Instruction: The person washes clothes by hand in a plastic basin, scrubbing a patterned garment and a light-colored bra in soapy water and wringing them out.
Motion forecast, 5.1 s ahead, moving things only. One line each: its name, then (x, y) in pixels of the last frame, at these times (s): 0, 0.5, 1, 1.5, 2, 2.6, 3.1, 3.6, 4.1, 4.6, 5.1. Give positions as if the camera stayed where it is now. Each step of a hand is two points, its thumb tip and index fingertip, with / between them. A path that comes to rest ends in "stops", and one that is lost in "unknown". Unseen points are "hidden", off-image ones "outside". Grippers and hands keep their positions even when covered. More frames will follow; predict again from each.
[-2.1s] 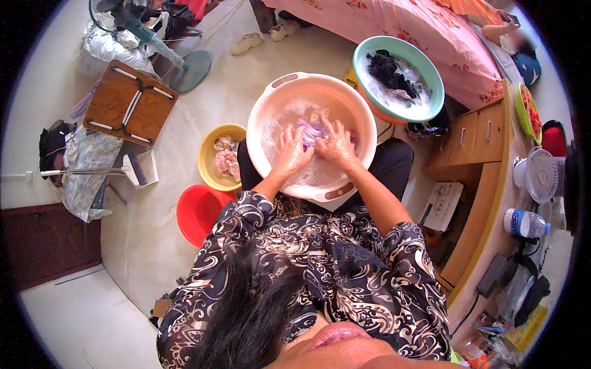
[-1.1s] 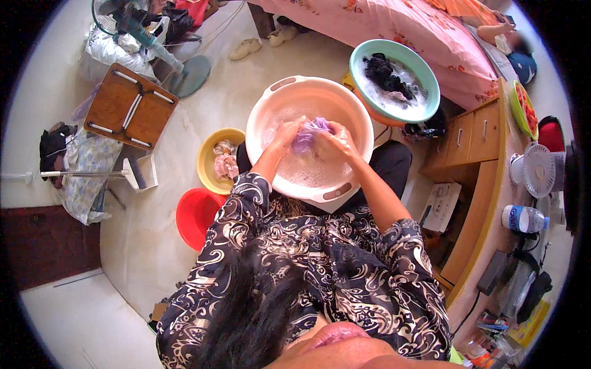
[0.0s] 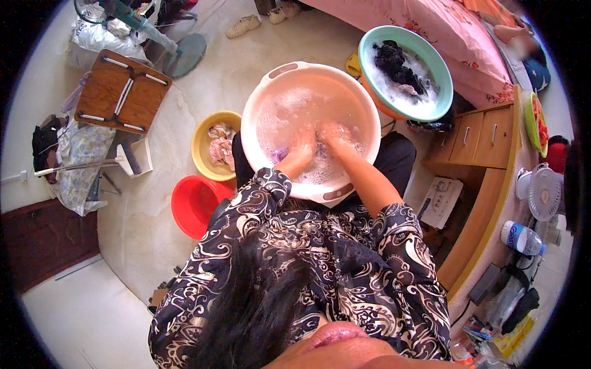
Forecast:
purple and cream patterned garment: (309, 148) (306, 131) (311, 128) (302, 139) (306, 134) (310, 128) (303, 130) (315, 122) (301, 120) stops
left hand: (314, 133)/(310, 126) (300, 115)/(299, 119) (290, 124)/(282, 113) (299, 137)/(294, 121) (301, 129)/(295, 119) (296, 126)/(298, 118) (281, 138)/(286, 125) (289, 126)/(291, 119) (266, 107)/(266, 103) (302, 126)/(292, 106) (297, 122)/(286, 111)
right hand: (321, 135)/(324, 129) (320, 115)/(319, 117) (335, 124)/(336, 109) (306, 135)/(306, 122) (309, 121)/(309, 119) (320, 126)/(322, 121) (323, 109)/(323, 109) (337, 91)/(333, 95) (353, 102)/(348, 108) (309, 123)/(309, 104) (319, 104)/(321, 107)

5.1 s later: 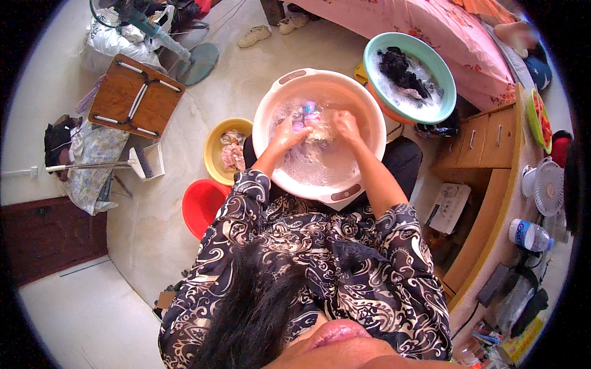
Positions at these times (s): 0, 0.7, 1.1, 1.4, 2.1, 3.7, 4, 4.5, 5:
purple and cream patterned garment: (313, 126) (305, 133) (312, 133) (315, 141) (322, 138) (316, 133) (321, 129) (317, 126) (312, 131)
left hand: (309, 129)/(298, 119) (285, 112)/(288, 113) (297, 122)/(293, 115) (320, 137)/(307, 118) (314, 136)/(316, 125) (303, 114)/(314, 116) (322, 124)/(315, 117) (319, 143)/(306, 123) (304, 110)/(317, 116)
right hand: (331, 112)/(332, 115) (344, 116)/(342, 119) (339, 122)/(344, 102) (321, 135)/(323, 116) (334, 125)/(333, 123) (308, 120)/(310, 128) (337, 115)/(340, 117) (322, 134)/(324, 117) (321, 121)/(317, 121)

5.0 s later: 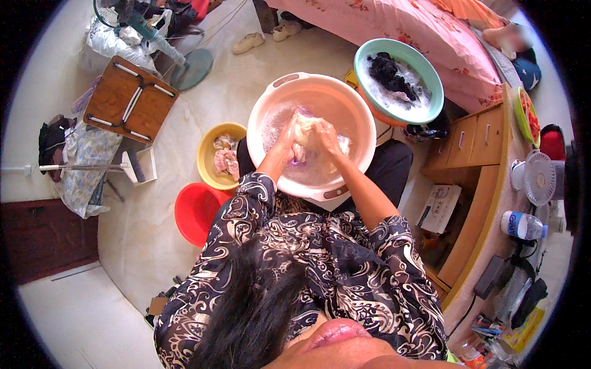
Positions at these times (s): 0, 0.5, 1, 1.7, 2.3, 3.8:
purple and cream patterned garment: (305, 136) (317, 140) (314, 133) (312, 142) (323, 140) (313, 133)
left hand: (298, 115)/(309, 122) (296, 125)/(310, 131) (303, 128)/(294, 114) (295, 127)/(291, 127) (288, 132)/(306, 136) (300, 125)/(312, 128)
right hand: (314, 126)/(310, 126) (294, 134)/(300, 141) (332, 121)/(337, 119) (313, 136)/(314, 127) (290, 139)/(299, 142) (295, 140)/(298, 130)

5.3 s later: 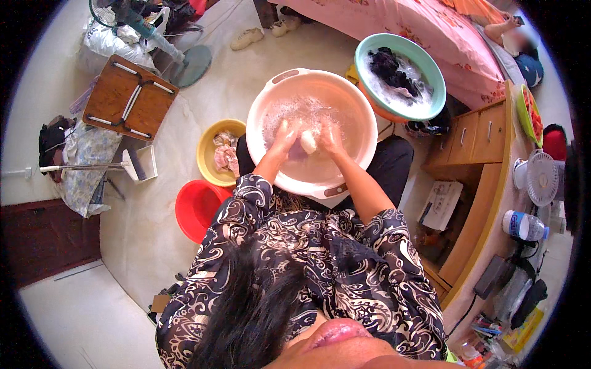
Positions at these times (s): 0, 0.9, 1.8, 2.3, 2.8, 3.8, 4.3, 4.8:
purple and cream patterned garment: (306, 141) (308, 141) (306, 127) (317, 135) (317, 141) (311, 141) (317, 146) (308, 139)
left hand: (302, 122)/(299, 117) (300, 116)/(309, 119) (303, 125)/(290, 118) (291, 117)/(303, 121) (312, 121)/(303, 112) (293, 108)/(306, 110) (298, 115)/(306, 118) (299, 130)/(285, 105)
right hand: (313, 128)/(317, 120) (311, 116)/(311, 121) (317, 128)/(319, 125) (291, 134)/(299, 136) (332, 114)/(335, 113) (310, 120)/(304, 121) (302, 115)/(306, 124) (318, 133)/(312, 113)

